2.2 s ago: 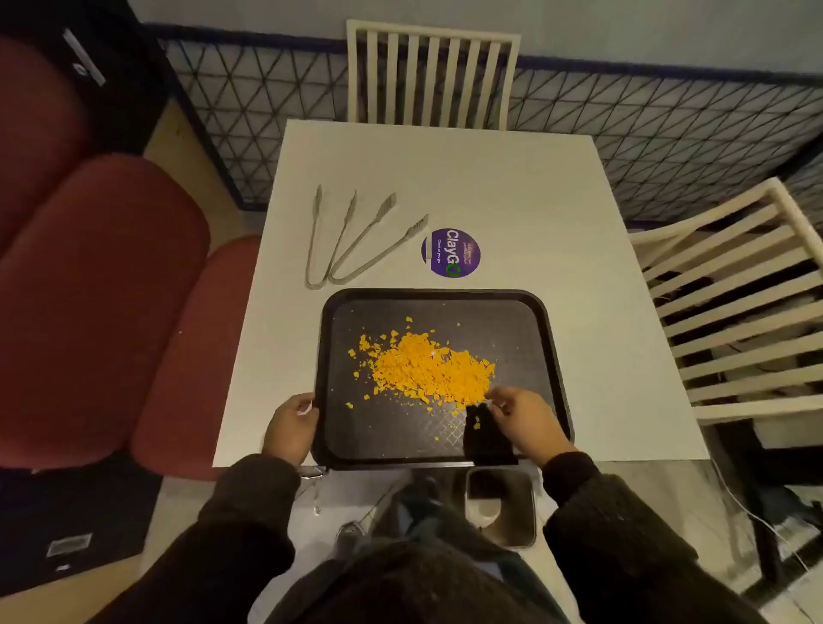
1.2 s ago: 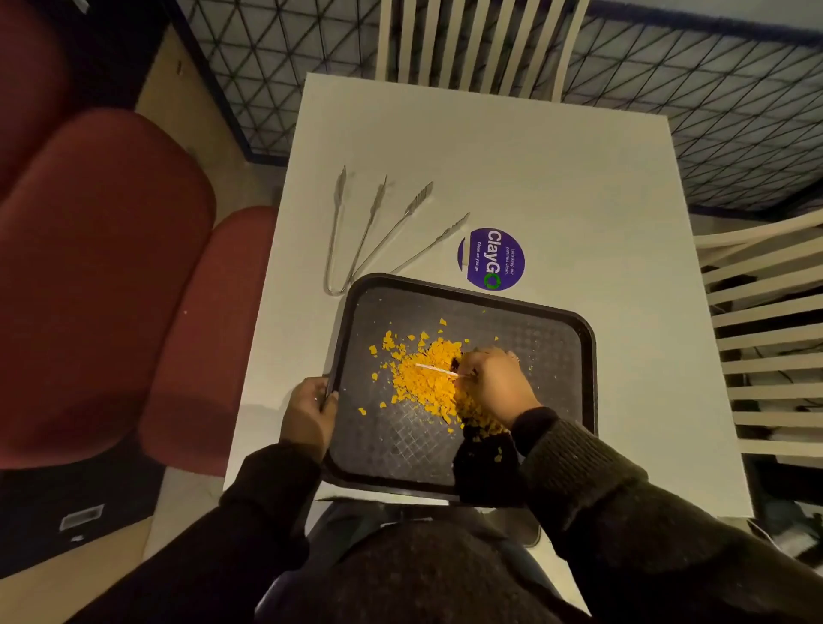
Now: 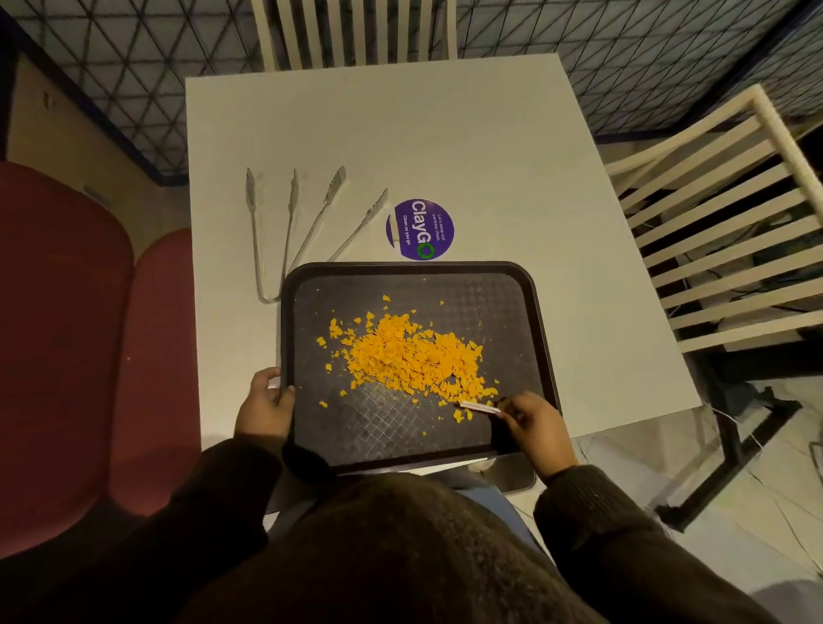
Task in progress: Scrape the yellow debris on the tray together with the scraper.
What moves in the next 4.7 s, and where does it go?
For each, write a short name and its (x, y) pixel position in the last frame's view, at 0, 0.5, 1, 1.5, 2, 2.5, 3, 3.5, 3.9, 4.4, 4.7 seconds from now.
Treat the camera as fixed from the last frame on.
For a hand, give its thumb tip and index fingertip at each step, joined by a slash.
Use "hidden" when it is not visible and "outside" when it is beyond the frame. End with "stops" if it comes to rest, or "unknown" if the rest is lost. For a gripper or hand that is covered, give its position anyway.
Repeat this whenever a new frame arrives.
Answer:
dark brown tray: (415, 364) (415, 365) (413, 365) (411, 367) (413, 369) (406, 377) (408, 380) (414, 384) stops
small white scraper: (481, 408) (494, 384) (479, 393) (459, 410) (475, 359) (520, 437) (496, 367) (463, 439) (459, 356) (419, 438) (440, 373)
left hand: (292, 385)/(281, 372) (290, 384)/(288, 373) (286, 384)/(290, 384) (285, 388)/(287, 389) (287, 403)/(289, 400) (277, 405)/(279, 402) (278, 408)/(280, 402) (279, 414)/(282, 410) (281, 421)/(287, 416) stops
right hand: (500, 415)/(500, 415) (514, 396)/(510, 394) (501, 405)/(496, 407) (482, 415)/(482, 417) (488, 376)/(484, 379) (542, 436)/(536, 432) (516, 374)/(514, 380) (490, 445)/(485, 446) (478, 370)/(473, 376) (445, 440)/(445, 442) (458, 381)/(455, 384)

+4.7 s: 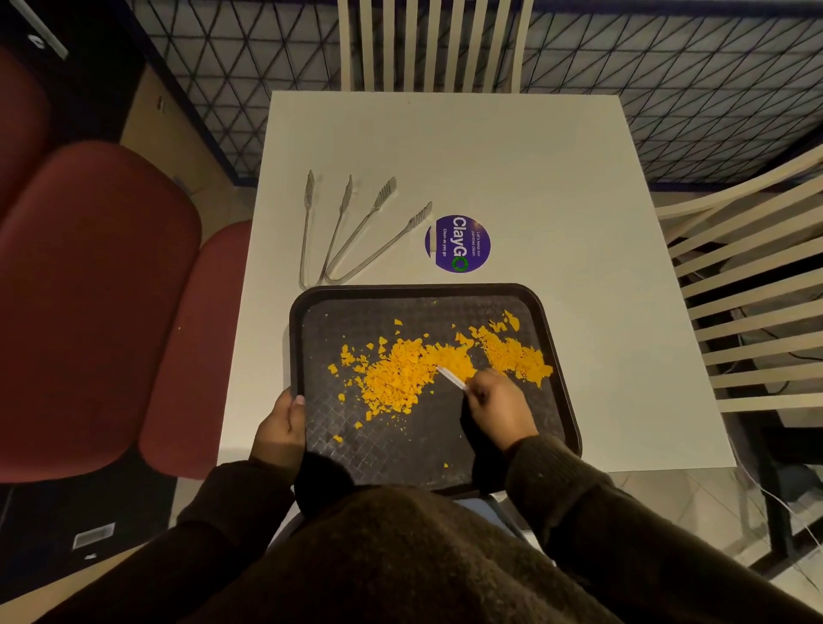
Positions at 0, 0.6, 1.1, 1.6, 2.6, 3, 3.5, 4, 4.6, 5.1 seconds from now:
small white scraper: (454, 380) (439, 450) (488, 343) (502, 448) (487, 425) (491, 346) (425, 400) (465, 341) (428, 351) (449, 340)
pile of yellow debris: (428, 368) (435, 362) (425, 360) (441, 357) (438, 358) (434, 358) (437, 359) (444, 353) stops
left hand: (299, 398)/(305, 396) (298, 394)/(299, 389) (296, 398)/(300, 391) (305, 389)/(300, 361) (299, 387)/(293, 365) (302, 390)/(300, 368) (297, 400)/(295, 372) stops
right hand: (471, 390)/(467, 393) (464, 456)/(459, 456) (502, 356)/(498, 360) (528, 472)/(522, 454) (513, 459)/(507, 436) (510, 363)/(507, 366) (444, 411)/(446, 419) (475, 359)/(473, 360) (445, 367)/(442, 370) (464, 359)/(458, 359)

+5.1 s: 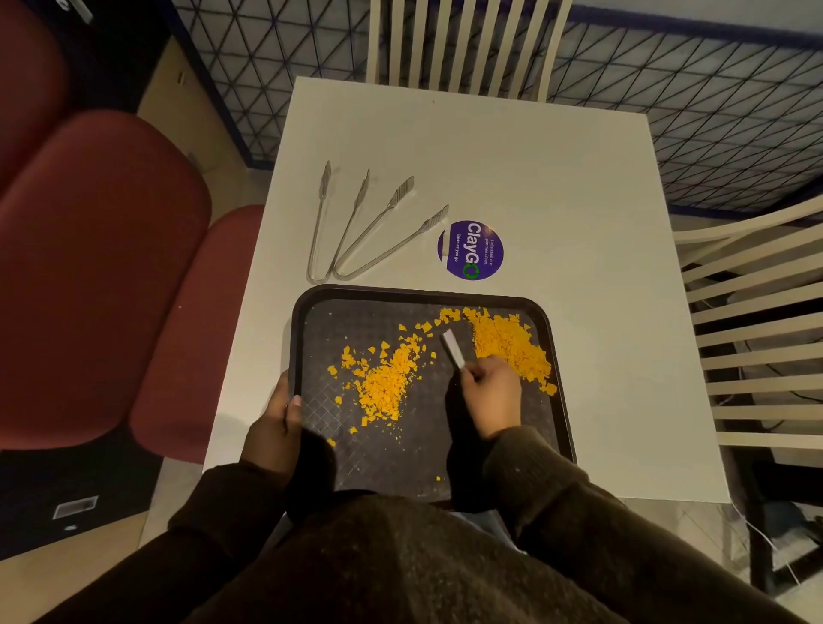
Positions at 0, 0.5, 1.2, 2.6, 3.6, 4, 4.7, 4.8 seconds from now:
small white scraper: (454, 349) (433, 321) (407, 435) (373, 485) (432, 458) (476, 365) (329, 409) (339, 381)
pile of yellow debris: (453, 358) (460, 357) (459, 353) (487, 343) (495, 344) (495, 339) (481, 339) (482, 338)
left hand: (294, 396)/(292, 368) (299, 395)/(294, 367) (297, 383)/(298, 355) (296, 381)/(298, 355) (300, 376)/(297, 351) (299, 380)/(299, 353) (297, 378)/(301, 345) (296, 377)/(301, 344)
right hand: (468, 369)/(462, 369) (443, 340)/(440, 344) (430, 434)/(434, 441) (399, 489)/(397, 488) (457, 470)/(453, 468) (497, 376)/(492, 384) (352, 419)/(355, 428) (358, 392)/(360, 401)

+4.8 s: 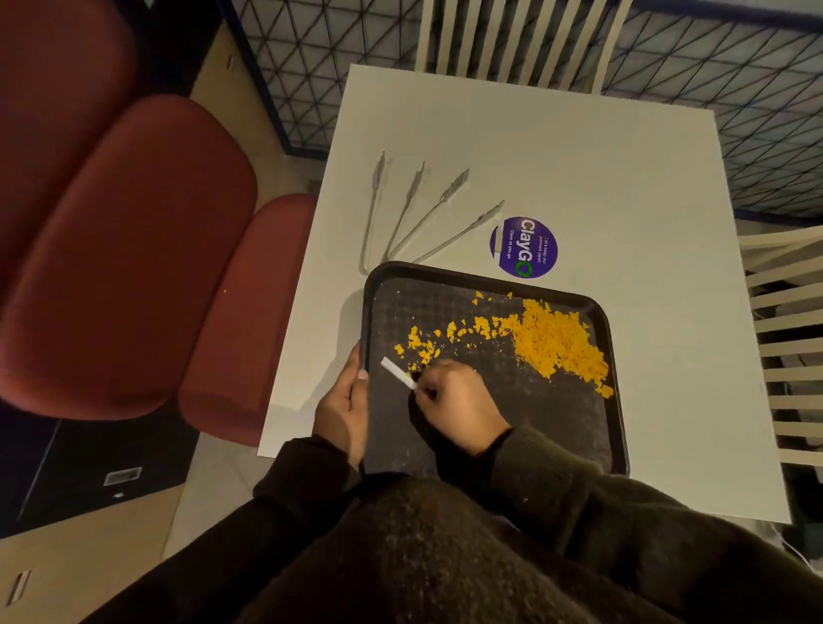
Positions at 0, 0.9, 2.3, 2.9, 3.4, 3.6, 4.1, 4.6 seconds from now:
small white scraper: (400, 374) (418, 308) (437, 303) (478, 336) (450, 326) (471, 307) (526, 310) (498, 345)
pile of yellow debris: (549, 340) (552, 340) (553, 338) (552, 336) (556, 335) (559, 336) (576, 339) (564, 340)
right hand: (419, 387)/(419, 396) (428, 329)/(425, 325) (438, 325)/(433, 311) (491, 360)/(484, 338) (462, 351)/(451, 331) (480, 324)/(475, 308) (529, 325)/(530, 313) (513, 373)/(505, 346)

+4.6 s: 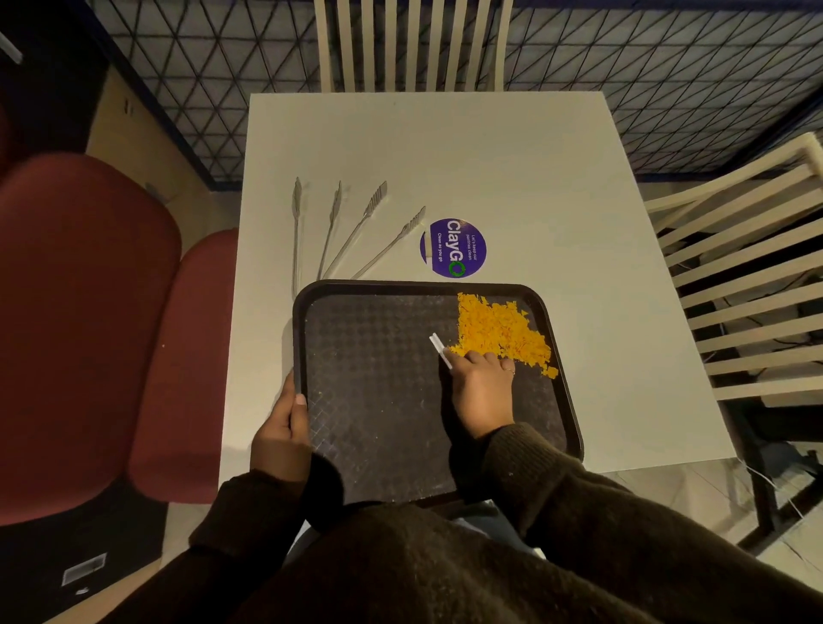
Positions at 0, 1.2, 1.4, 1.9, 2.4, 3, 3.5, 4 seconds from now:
dark brown tray: (431, 391) (425, 389) (425, 388) (423, 389) (421, 390) (419, 387) (416, 388) (412, 402)
small white scraper: (441, 350) (487, 375) (514, 398) (517, 362) (505, 380) (477, 381) (484, 350) (482, 377)
left hand: (301, 393)/(303, 362) (292, 387)/(294, 359) (291, 387)/(291, 359) (293, 388)/(294, 358) (290, 387)/(292, 359) (288, 381)/(291, 355) (287, 379)/(288, 352) (304, 403)/(315, 402)
right hand: (460, 374)/(449, 349) (507, 380)/(499, 378) (535, 412)/(526, 399) (530, 365)/(524, 360) (518, 392)/(511, 385) (496, 393)/(492, 394) (505, 357)/(499, 358) (497, 383)/(495, 389)

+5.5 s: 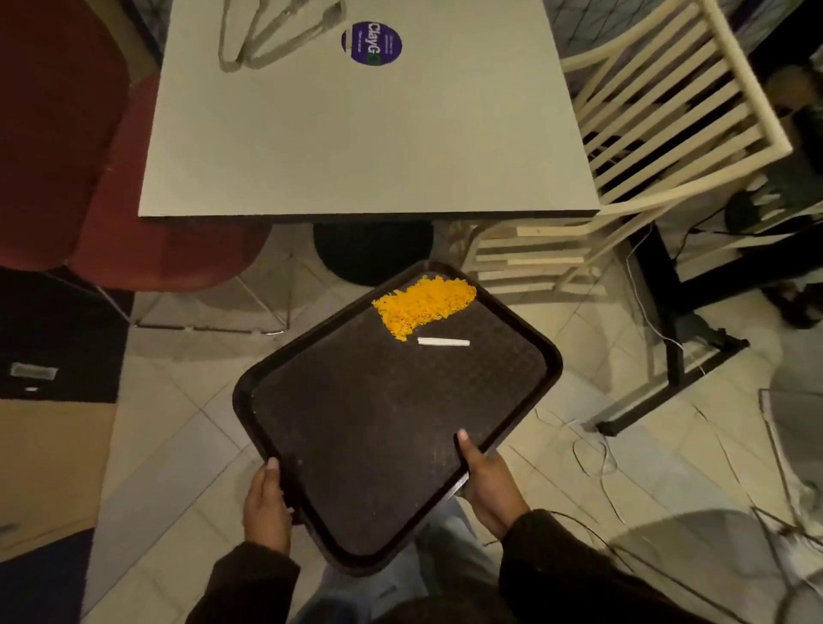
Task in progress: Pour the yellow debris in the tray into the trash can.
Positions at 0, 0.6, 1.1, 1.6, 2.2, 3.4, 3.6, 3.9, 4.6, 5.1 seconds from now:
dark brown tray: (396, 404) (438, 425) (454, 385) (462, 371) (466, 355) (457, 340) (453, 345) (453, 344) (461, 344) (487, 392)
pile of yellow debris: (423, 304) (441, 355) (449, 326) (452, 323) (443, 326) (423, 327) (423, 327) (423, 327) (423, 327) hidden
left hand: (270, 455)/(279, 451) (332, 422)/(334, 428) (373, 404)/(377, 398) (386, 397)/(390, 391) (396, 387)/(405, 383) (416, 402)/(424, 401) (403, 401)/(413, 400) (403, 401)/(412, 401) (415, 407)/(423, 405) (363, 406)/(375, 396)
right hand: (459, 431)/(447, 426) (495, 428)/(491, 434) (512, 372)/(506, 378) (525, 354)/(520, 353) (516, 331)/(513, 328) (493, 298)/(492, 302) (492, 310)/(491, 319) (494, 308)/(491, 314) (497, 311)/(495, 319) (570, 379)/(574, 375)

